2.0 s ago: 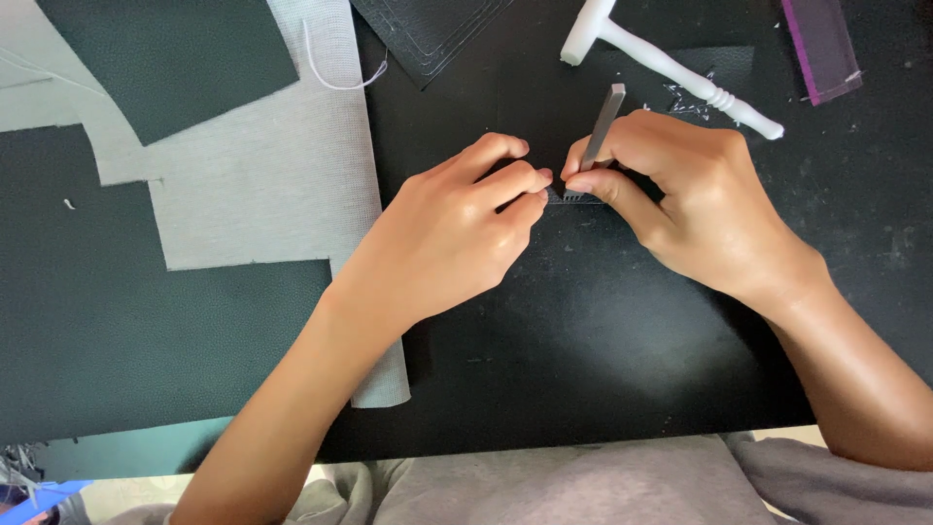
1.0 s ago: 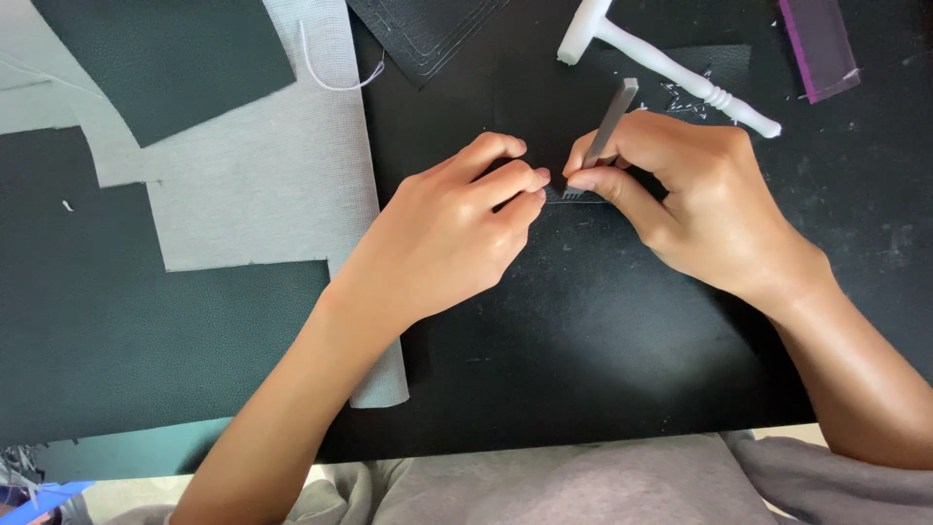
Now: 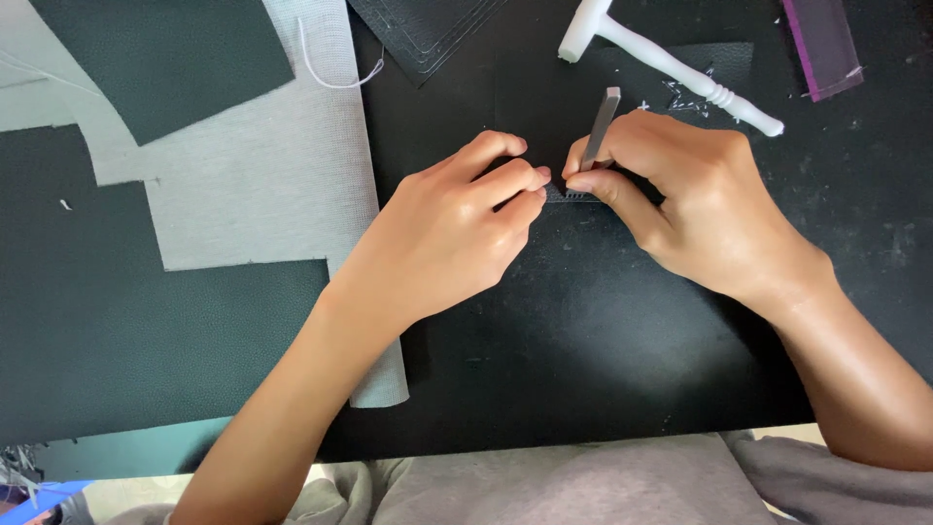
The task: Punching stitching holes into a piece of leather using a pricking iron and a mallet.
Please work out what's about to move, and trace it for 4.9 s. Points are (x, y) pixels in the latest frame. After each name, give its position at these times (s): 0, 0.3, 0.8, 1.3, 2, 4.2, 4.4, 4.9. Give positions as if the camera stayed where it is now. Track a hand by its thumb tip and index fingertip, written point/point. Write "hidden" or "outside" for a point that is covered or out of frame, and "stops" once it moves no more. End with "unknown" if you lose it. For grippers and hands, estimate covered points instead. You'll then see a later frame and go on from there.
metal pricking iron: (595, 141) (596, 144) (603, 157) (616, 168) (609, 168) (602, 165) (604, 175) (602, 162)
white mallet: (657, 58) (657, 58) (657, 58) (657, 58) (736, 99) hidden (773, 150) outside
left hand: (518, 189)/(520, 203) (519, 190)/(522, 202) (533, 192)/(535, 196) (613, 169)/(605, 174) (602, 191)/(601, 186) (596, 189)/(591, 182) (599, 191)/(593, 185) (593, 184)/(588, 182)
right hand: (578, 172)/(590, 183) (579, 172)/(591, 183) (579, 174)/(580, 186) (674, 140)/(720, 34) (870, 161)/(825, 176) outside (879, 271)/(914, 289) outside

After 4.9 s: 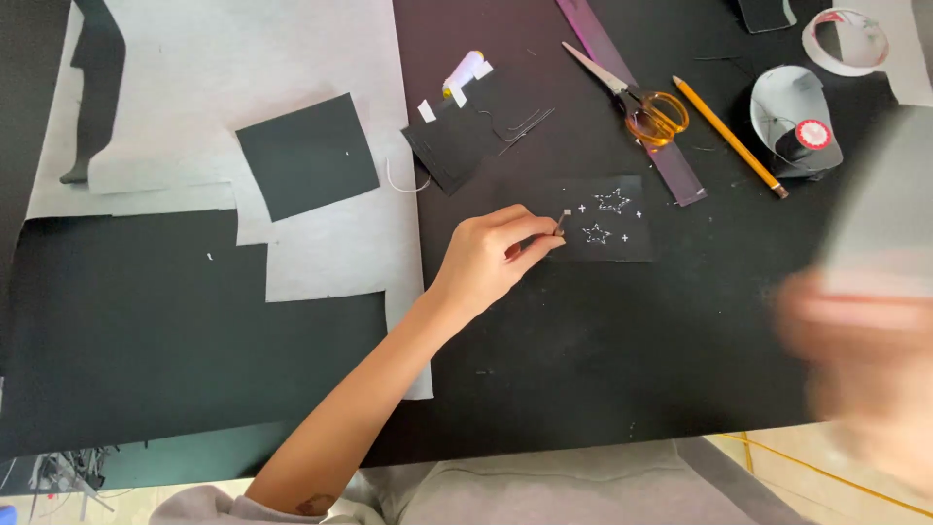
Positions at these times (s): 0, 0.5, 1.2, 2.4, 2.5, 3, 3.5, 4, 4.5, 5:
metal pricking iron: (561, 225) (560, 222) (563, 227) (561, 237) (564, 225) (575, 211) (569, 214) (565, 217) (570, 219) (573, 223)
white mallet: (886, 226) (776, 235) (651, 245) (611, 154) stops
left hand: (558, 237)/(555, 236) (557, 239)/(556, 235) (559, 242)/(556, 239) (531, 250)/(530, 256) (518, 252)/(521, 261) (510, 250)/(516, 264) (509, 246)/(518, 261) (510, 248)/(519, 261) (508, 246)/(520, 259) (566, 225)/(562, 198)
right hand: (819, 320)/(815, 335) (871, 293)/(892, 311) (734, 323)/(768, 350) (549, 262)/(549, 234) (545, 248)/(552, 246) (556, 233)/(570, 241) (554, 235)/(557, 239) (554, 235)/(558, 242) (554, 236)/(556, 239) (555, 239)/(570, 244)

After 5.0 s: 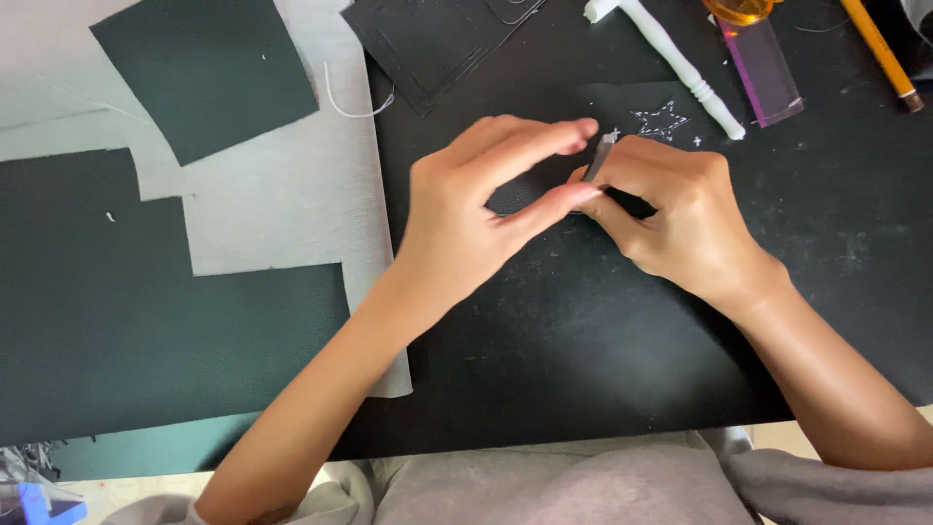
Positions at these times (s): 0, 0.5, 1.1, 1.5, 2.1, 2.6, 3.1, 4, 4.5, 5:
metal pricking iron: (596, 166) (613, 186) (599, 180) (603, 180) (602, 179) (606, 173) (603, 183) (605, 191) (600, 198) (590, 197)
white mallet: (663, 45) (663, 45) (808, 113) (855, 179) (783, 223) (734, 254) (727, 220) (848, 152) (764, 154) (691, 200)
left hand: (586, 178)/(583, 138) (610, 199)/(601, 194) (597, 199)/(588, 194) (599, 200)/(596, 191) (598, 203)/(593, 197) (600, 197)/(595, 190) (599, 204)/(594, 196) (596, 206)/(593, 198) stops
right hand: (568, 190)/(590, 197) (714, 100)/(743, 63) (834, 228)/(776, 230) (894, 287)/(845, 311) outside (768, 325)/(723, 341) (786, 313)/(759, 315) (825, 307)/(820, 296) (791, 273)/(784, 265) (815, 271)/(834, 276)

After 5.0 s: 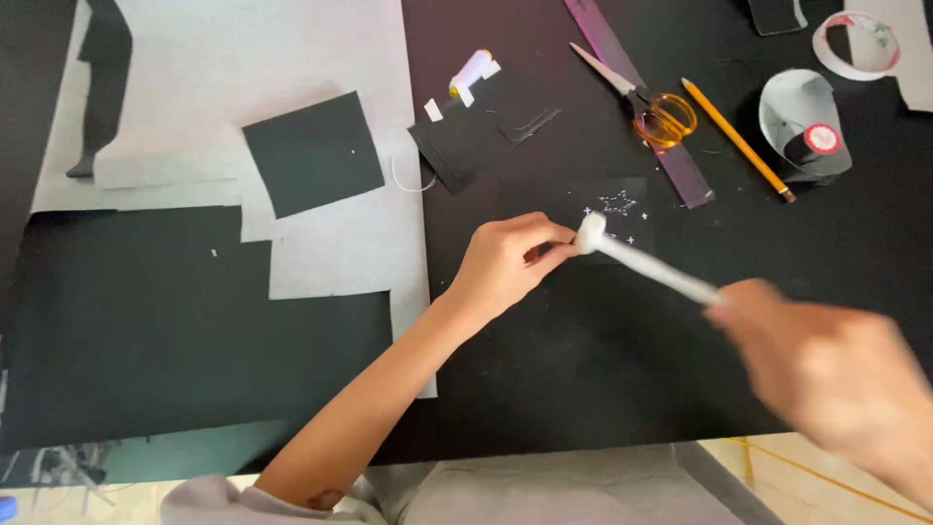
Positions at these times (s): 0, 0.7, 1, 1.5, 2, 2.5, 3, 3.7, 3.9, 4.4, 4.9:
metal pricking iron: (573, 242) (581, 241) (577, 244) (579, 244) (591, 216) (580, 223) (580, 223) (580, 224) (580, 223) (584, 223) (587, 233)
white mallet: (653, 267) (793, 203) (697, 142) (636, 176) stops
left hand: (579, 252)/(577, 246) (577, 254)/(572, 250) (567, 264)/(566, 247) (521, 264)/(537, 266) (518, 260)/(532, 268) (519, 261)/(534, 266) (518, 261)/(535, 265) (522, 258)/(535, 265) (521, 258)/(534, 265) (521, 257)/(534, 266) (528, 253)/(544, 255)
right hand: (753, 321)/(768, 325) (817, 298)/(804, 294) (724, 200)/(719, 204) (569, 263)/(570, 259) (576, 240)/(575, 245) (573, 243)/(570, 248) stops

